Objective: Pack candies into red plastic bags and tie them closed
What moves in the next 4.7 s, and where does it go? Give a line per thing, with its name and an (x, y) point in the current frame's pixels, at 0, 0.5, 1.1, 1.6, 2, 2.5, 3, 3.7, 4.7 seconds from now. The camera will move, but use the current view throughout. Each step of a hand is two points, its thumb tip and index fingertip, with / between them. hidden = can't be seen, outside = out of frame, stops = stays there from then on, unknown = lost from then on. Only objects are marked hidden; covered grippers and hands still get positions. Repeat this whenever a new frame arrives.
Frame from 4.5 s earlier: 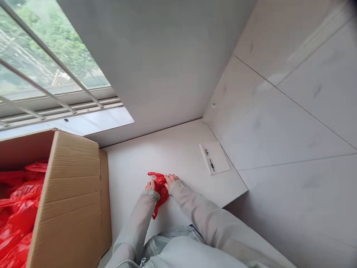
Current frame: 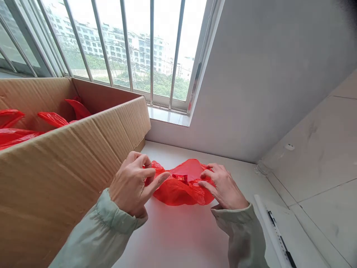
red plastic bag: (180, 186) (183, 178) (172, 184) (173, 186) (173, 190) (174, 186) stops
dark red candy with flower print: hidden hidden hidden hidden hidden (180, 192) (178, 184) (178, 178) (181, 181)
left hand: (164, 172)/(148, 189) (180, 186)/(177, 183) (151, 202)/(152, 204) (156, 189)/(156, 188) (148, 195)/(154, 192) (173, 201)/(176, 190) (180, 193)/(179, 188) (183, 185)/(179, 185) (182, 183)/(179, 185)
right hand: (201, 178)/(201, 180) (181, 204)/(180, 184) (198, 188)/(189, 181) (184, 202)/(190, 209) (191, 208)/(187, 202) (190, 198)/(186, 192) (182, 188)/(182, 186) (185, 174)/(186, 179) (189, 188)/(187, 181)

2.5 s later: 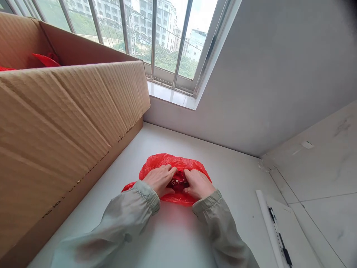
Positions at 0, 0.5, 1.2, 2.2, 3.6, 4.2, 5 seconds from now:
dark red candy with flower print: (178, 182) (179, 176) (180, 171) (183, 174) (181, 188) (180, 185) (180, 185)
red candy with gold lettering: hidden hidden hidden hidden (177, 169) (177, 169) (172, 173)
left hand: (169, 189)/(174, 178) (179, 184)/(178, 178) (185, 177)/(178, 176) (184, 174)/(179, 175) (162, 172)/(170, 168) (163, 178)/(156, 183) (169, 178)/(168, 175)
right hand: (189, 188)/(185, 181) (182, 180)/(183, 177) (187, 164)/(188, 170) (191, 181)/(188, 172) (186, 178)/(180, 183) (181, 175)/(181, 171) (175, 175)/(174, 174)

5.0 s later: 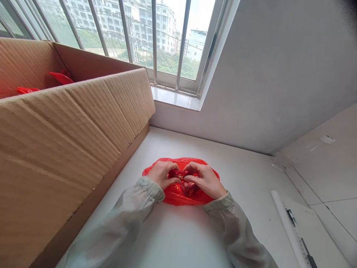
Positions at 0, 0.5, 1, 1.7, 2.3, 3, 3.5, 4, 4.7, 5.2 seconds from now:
red candy with gold lettering: (181, 176) (181, 175) (182, 172) (183, 172) (185, 174) (182, 179) (184, 173) (187, 172) (185, 168) (189, 170)
left hand: (178, 180)/(177, 177) (181, 180)/(180, 174) (182, 180)/(182, 169) (183, 174)/(177, 174) (185, 176)/(178, 175) (186, 173)/(182, 176) (186, 174)/(182, 176) (187, 171)/(183, 173) (184, 171)/(178, 177) (172, 171)/(177, 170)
right hand: (184, 177)/(183, 176) (183, 178)/(184, 176) (185, 176)/(184, 170) (187, 179)/(185, 171) (189, 170)/(191, 176) (186, 173)/(191, 178) (187, 174)/(188, 174) (189, 169)/(193, 173) (189, 170)/(188, 168) (195, 172)/(189, 170)

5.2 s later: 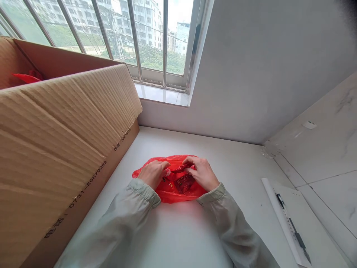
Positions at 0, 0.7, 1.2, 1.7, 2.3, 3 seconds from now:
red candy with round white label: hidden hidden (168, 169) (176, 169) (178, 168) (176, 171)
left hand: (165, 171)/(170, 169) (165, 176)/(168, 173) (173, 165)/(170, 164) (175, 162)/(175, 165) (179, 174)/(177, 171) (173, 175)/(171, 176)
right hand: (187, 170)/(182, 168) (194, 173)/(181, 172) (191, 169)/(177, 167) (180, 162)/(182, 165) (181, 161)/(184, 165) (178, 168)/(179, 168)

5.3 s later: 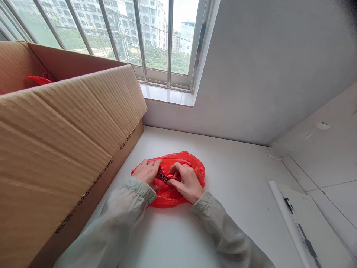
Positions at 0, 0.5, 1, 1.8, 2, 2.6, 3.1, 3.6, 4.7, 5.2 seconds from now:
red plastic bag: (172, 181) (172, 181) (172, 181) (172, 181) (172, 181) (172, 181) (172, 181) (172, 181) (173, 193) (183, 214)
red candy with black character: (163, 176) (172, 168) (173, 172) (163, 171) stops
small red and gold candy: hidden (171, 191) (171, 191) (171, 191) (172, 191) (175, 182) (176, 180) (176, 174) (184, 169) (184, 169)
left hand: (153, 187)/(160, 165) (173, 171)/(167, 167) (173, 175)/(167, 168) (163, 193)/(163, 193) (165, 194)/(167, 192) (175, 184)/(170, 180) (176, 186)/(170, 185) (172, 178)/(167, 185) (136, 192)/(141, 174) (137, 174)/(139, 166)
right hand: (169, 181)/(170, 177) (176, 169)/(175, 165) (177, 170)/(175, 171) (181, 175)/(172, 176) (179, 178)/(169, 182) (178, 180)/(179, 182) (178, 179)/(181, 182) (184, 174)/(182, 179) (200, 172)/(195, 173) (221, 163)/(215, 163)

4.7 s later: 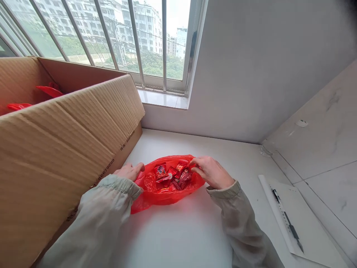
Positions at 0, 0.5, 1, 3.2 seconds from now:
red plastic bag: (167, 182) (170, 183) (179, 219) hidden
left hand: (136, 188)/(141, 173) (137, 170)/(139, 164) (135, 194)/(139, 144) unknown
right hand: (194, 168)/(190, 170) (211, 159)/(206, 159) (241, 169)/(240, 161) unknown

